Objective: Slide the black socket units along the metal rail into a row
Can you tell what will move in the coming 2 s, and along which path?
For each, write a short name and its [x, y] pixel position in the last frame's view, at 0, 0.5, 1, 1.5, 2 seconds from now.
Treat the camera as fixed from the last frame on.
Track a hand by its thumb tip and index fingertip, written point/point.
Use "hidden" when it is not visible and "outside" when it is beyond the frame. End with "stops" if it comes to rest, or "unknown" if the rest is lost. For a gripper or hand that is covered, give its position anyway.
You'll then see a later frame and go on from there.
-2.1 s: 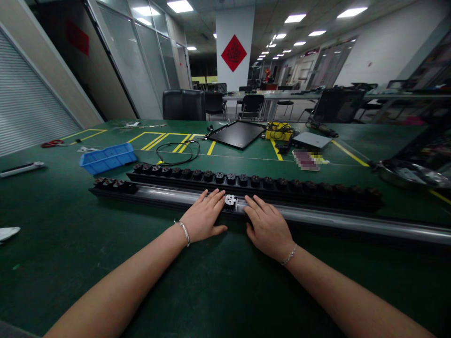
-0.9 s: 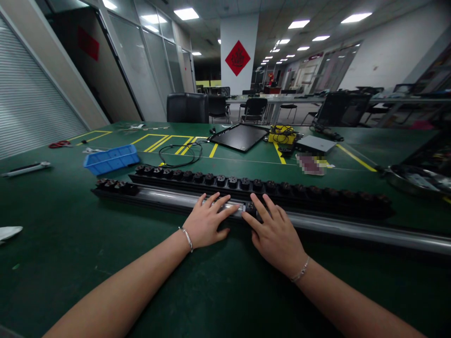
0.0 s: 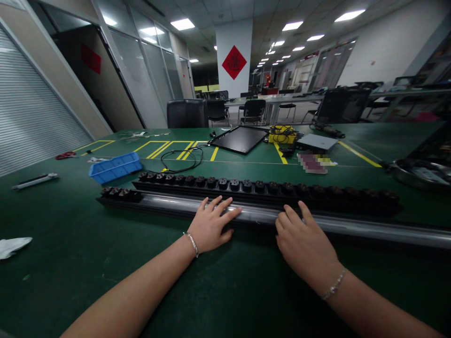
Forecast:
right hand: [278, 231]/[276, 224] [295, 233]/[300, 229] [298, 241]/[303, 231] [318, 243]/[322, 229] unknown

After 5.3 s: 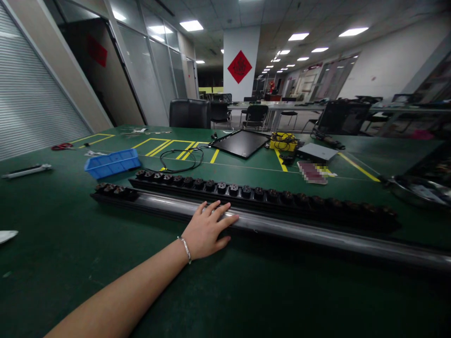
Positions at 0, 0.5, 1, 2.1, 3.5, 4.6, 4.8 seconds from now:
black socket unit: [124, 191] [124, 191] hidden [162, 198] [233, 215] [246, 217] [252, 218]
left hand: [229, 238]/[238, 217] [213, 218]/[220, 207] unknown

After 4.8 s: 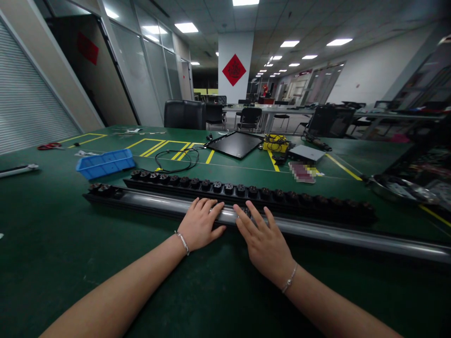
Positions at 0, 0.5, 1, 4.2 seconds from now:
left hand: [224, 226]/[224, 205] [223, 228]/[216, 217] [223, 228]/[215, 219] [217, 226]/[218, 223]
right hand: [246, 234]/[234, 221] [261, 232]/[257, 226] [278, 236]/[277, 238] [342, 209]/[352, 211]

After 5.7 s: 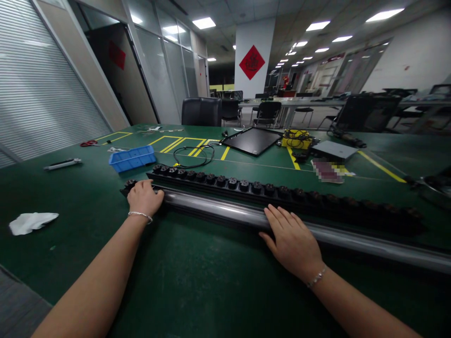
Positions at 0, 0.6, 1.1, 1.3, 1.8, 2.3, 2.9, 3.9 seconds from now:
black socket unit: [141, 189] [171, 194] [198, 201] [216, 205] [228, 207] [237, 210] [258, 215] [320, 229]
left hand: [159, 190]/[150, 181] [182, 195]/[173, 184] [202, 204]/[194, 191] [223, 218]/[219, 202] [225, 219]/[221, 194] [236, 227]/[232, 204] [239, 234]/[245, 215] [236, 231]/[236, 220]
right hand: [263, 231]/[266, 211] [262, 231]/[265, 210] [262, 231]/[265, 210] [262, 231]/[265, 210] [262, 231]/[265, 210] [263, 231]/[264, 207] [253, 241]/[243, 221] [297, 246]/[299, 236]

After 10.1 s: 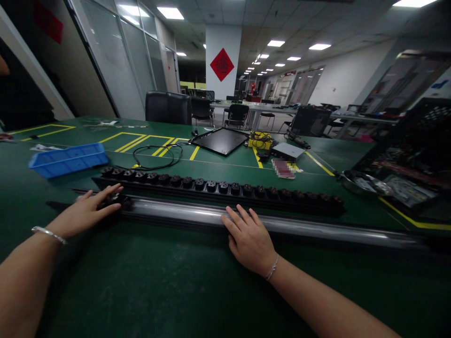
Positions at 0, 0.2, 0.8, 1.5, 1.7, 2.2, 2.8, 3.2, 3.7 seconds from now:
black socket unit: [119, 199] [128, 201] [162, 208] [190, 210] [198, 212] [228, 218] hidden hidden hidden
left hand: [123, 202]/[123, 185] [132, 206]/[130, 186] [167, 219]/[165, 190] [195, 228]/[192, 200] [199, 225]/[196, 202] [221, 242]/[226, 212] [220, 230]/[224, 209] stops
right hand: [232, 234]/[221, 218] [232, 235]/[221, 218] [231, 234]/[221, 218] [227, 235]/[224, 223] [228, 234]/[223, 220] [230, 235]/[216, 219] [232, 234]/[235, 216] [266, 224]/[271, 229] [316, 225]/[314, 229]

